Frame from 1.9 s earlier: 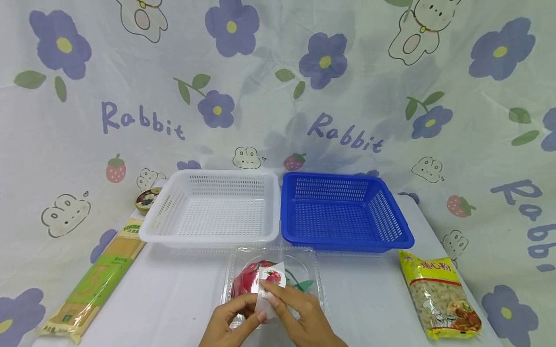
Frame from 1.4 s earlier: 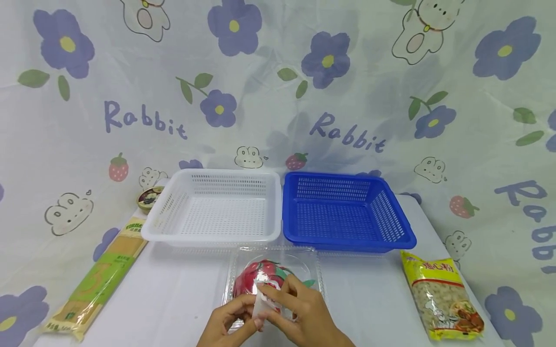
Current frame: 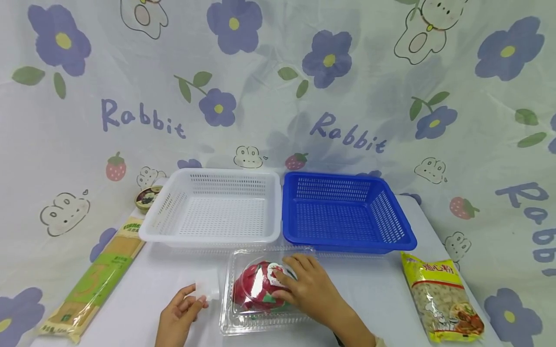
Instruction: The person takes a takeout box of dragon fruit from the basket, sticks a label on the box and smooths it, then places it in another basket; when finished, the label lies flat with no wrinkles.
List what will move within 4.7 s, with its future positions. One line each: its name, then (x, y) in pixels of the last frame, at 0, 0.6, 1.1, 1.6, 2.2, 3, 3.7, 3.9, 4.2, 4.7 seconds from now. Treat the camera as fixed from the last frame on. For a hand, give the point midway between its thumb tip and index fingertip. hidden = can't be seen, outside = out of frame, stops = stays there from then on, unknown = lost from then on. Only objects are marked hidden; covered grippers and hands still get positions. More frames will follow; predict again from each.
left hand: (193, 295) (180, 307) (213, 285) (230, 288) (236, 297) (236, 299) stops
right hand: (268, 289) (264, 319) (307, 287) (309, 297) (308, 299) (309, 305) (310, 304) (312, 302) stops

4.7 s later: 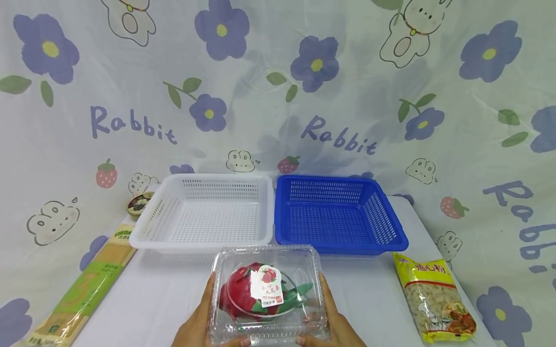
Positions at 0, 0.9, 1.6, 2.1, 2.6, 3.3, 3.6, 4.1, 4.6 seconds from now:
clear takeout box of dragon fruit: (268, 294) (272, 279) (280, 262) (284, 258) (287, 253) (292, 242) (293, 239) (296, 233) (303, 227)
dragon fruit label sticker: (270, 285) (273, 270) (283, 253) (285, 249) (288, 244) (293, 234) (294, 231) (298, 225) (305, 218)
left hand: (229, 305) (233, 288) (239, 269) (241, 264) (242, 262) (247, 251) (249, 247) (254, 240) (263, 233)
right hand: (307, 303) (308, 286) (321, 266) (323, 260) (324, 251) (328, 241) (331, 237) (335, 231) (342, 225)

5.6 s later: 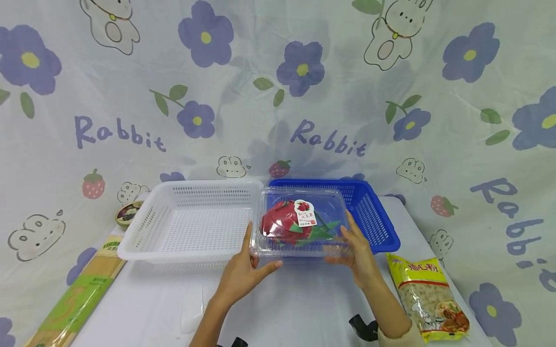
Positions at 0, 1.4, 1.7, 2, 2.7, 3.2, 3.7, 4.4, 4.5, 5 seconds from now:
clear takeout box of dragon fruit: (301, 223) (310, 212) (310, 212) (310, 211) (313, 211) (314, 212) stops
dragon fruit label sticker: (305, 213) (313, 203) (313, 202) (313, 201) (313, 203) (315, 203) (313, 205) stops
left hand: (259, 244) (279, 242) (277, 239) stops
right hand: (342, 220) (347, 209) (345, 208) (344, 206) (344, 206) (345, 206) (344, 206) (342, 207) stops

